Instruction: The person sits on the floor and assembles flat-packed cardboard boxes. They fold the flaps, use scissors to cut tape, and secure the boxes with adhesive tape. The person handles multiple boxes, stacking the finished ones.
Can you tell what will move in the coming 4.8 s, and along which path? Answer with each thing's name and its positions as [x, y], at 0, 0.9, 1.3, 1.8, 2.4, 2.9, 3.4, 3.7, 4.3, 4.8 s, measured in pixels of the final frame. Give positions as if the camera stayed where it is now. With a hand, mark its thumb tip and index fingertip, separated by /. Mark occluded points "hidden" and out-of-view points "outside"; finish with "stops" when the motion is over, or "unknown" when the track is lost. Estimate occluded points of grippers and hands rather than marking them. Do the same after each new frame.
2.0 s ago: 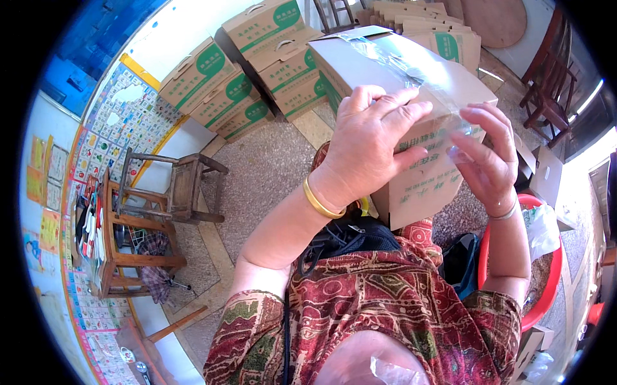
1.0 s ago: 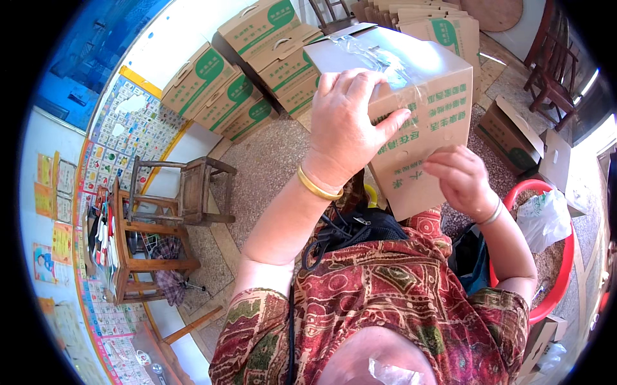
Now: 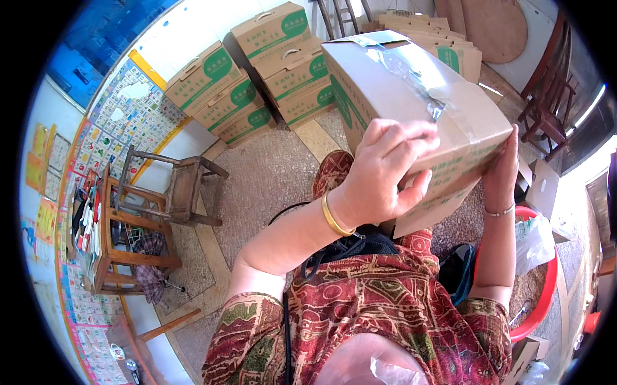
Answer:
brown cardboard box with green print: [416, 125] [410, 93] [399, 94] [390, 106] [398, 130] [358, 142] [359, 146] [362, 147] [369, 138] [361, 144]
left hand: [421, 166]/[433, 144] [510, 214]/[539, 202] [513, 207]/[537, 188] [508, 277]/[537, 260] [342, 144]/[319, 66] [268, 147]/[243, 119] [368, 196]/[357, 126] [334, 181]/[319, 125] [375, 183]/[360, 113] [345, 181]/[333, 123]
right hand: [512, 129]/[491, 118] [551, 93]/[521, 72] [546, 102]/[516, 88] [536, 119]/[510, 102] [527, 133]/[506, 114] [480, 111]/[464, 92] [479, 113]/[463, 95] stops

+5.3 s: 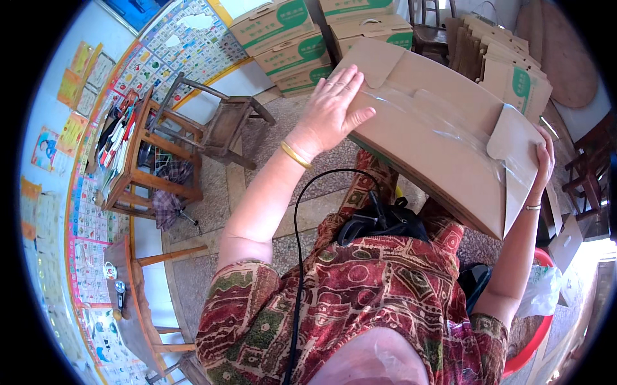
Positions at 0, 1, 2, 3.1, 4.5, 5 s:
brown cardboard box with green print: [439, 135] [438, 139] [444, 71] [454, 111] [438, 114] [448, 125]
left hand: [375, 116]/[357, 71] [314, 63]/[341, 70] [356, 108]/[357, 83] [350, 123]/[331, 65] [328, 41]/[317, 13] [337, 22]/[333, 29]
right hand: [542, 144]/[533, 125] [565, 166]/[557, 127] [517, 154]/[527, 128] [581, 167]/[574, 153] [573, 243]/[557, 239] [587, 131]/[594, 105]

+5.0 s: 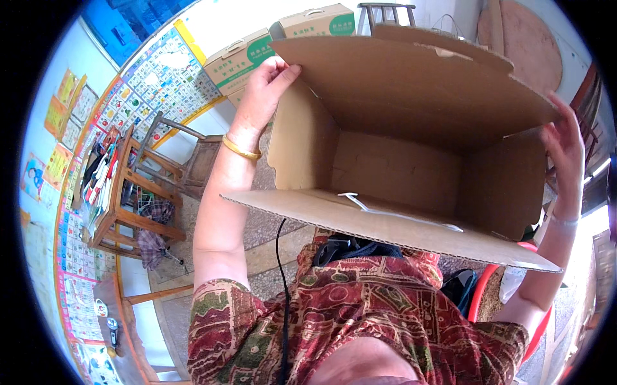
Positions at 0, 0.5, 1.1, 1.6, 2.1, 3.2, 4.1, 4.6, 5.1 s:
brown cardboard box with green print: [405, 149] [400, 148] [409, 143] [415, 141] [427, 131] [402, 138] [414, 129] [402, 134] [403, 157]
left hand: [298, 65]/[295, 72] [300, 64]/[298, 72] [311, 83]/[312, 74] [365, 154]/[373, 113] [356, 133]/[375, 92] [322, 80]/[346, 93] [348, 61]/[350, 81] [341, 79]/[349, 94] [351, 109]/[353, 108]
right hand: [547, 122]/[552, 94] [538, 91]/[537, 88] [540, 86]/[541, 82] [530, 83]/[531, 80] [537, 117]/[529, 101] [495, 135]/[487, 119] [573, 156]/[581, 132] [456, 135]/[450, 79] [449, 115]/[450, 109]

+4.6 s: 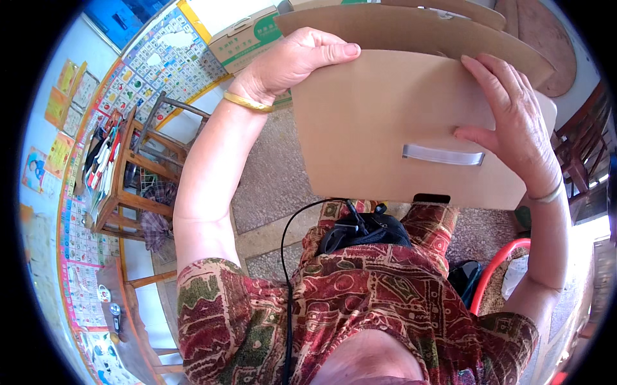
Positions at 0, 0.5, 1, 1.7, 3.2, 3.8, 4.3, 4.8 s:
brown cardboard box with green print: [419, 116] [420, 140] [421, 164] [422, 155] [418, 148] [417, 150] [420, 131] [423, 124]
left hand: [356, 52]/[363, 70] [366, 85]/[368, 85] [415, 190]/[401, 129] [421, 160]/[385, 141] [374, 80]/[356, 88] [368, 92]/[352, 93] [359, 104]/[357, 89] [378, 125]/[371, 95]
right hand: [475, 122]/[473, 63] [470, 100]/[470, 93] [467, 135]/[474, 140] [458, 143]/[471, 134] [456, 115]/[457, 97] [454, 120]/[454, 103] [454, 122]/[453, 101] [450, 123]/[451, 113]

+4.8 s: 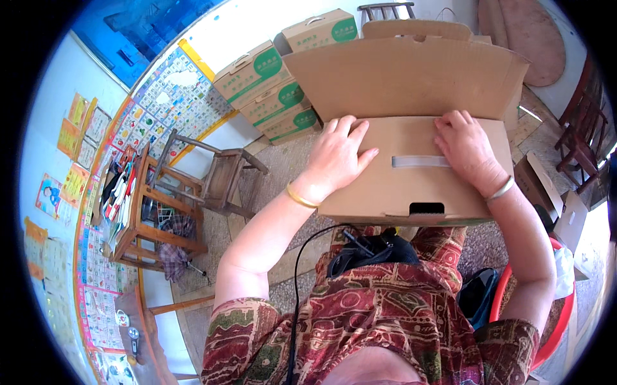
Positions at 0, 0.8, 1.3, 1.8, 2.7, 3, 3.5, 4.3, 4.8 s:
brown cardboard box with green print: [415, 144] [414, 155] [415, 146] [407, 166] [407, 172] [407, 164] [404, 158] [415, 157] [411, 160]
left hand: [373, 151]/[363, 123] [394, 168]/[387, 127] [409, 183]/[406, 138] [408, 180]/[410, 143] [353, 259]/[362, 232] [409, 223]/[418, 179] [399, 184]/[419, 157] [398, 161]/[416, 137] [402, 158]/[409, 134]
right hand: [441, 139]/[442, 128] [442, 130]/[442, 120] [447, 39]/[443, 18] [461, 174]/[458, 165] [454, 198]/[447, 183] [453, 200]/[447, 185] [451, 182]/[445, 166] [438, 184]/[444, 165] [432, 170]/[436, 162]

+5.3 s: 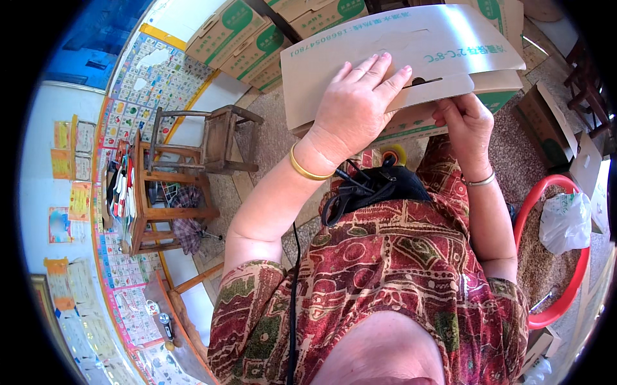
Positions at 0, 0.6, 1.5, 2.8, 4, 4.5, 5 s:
left hand: [391, 104]/[409, 70] [400, 123]/[397, 75] [404, 131]/[396, 73] [400, 99]/[398, 56] [404, 94]/[390, 45] [398, 88]/[393, 47] [400, 104]/[392, 58]
right hand: [438, 97]/[439, 90] [438, 99]/[438, 91] [439, 89]/[440, 53] [445, 108]/[426, 87] [426, 85]/[406, 38] [424, 81]/[412, 49] [433, 98]/[420, 61]

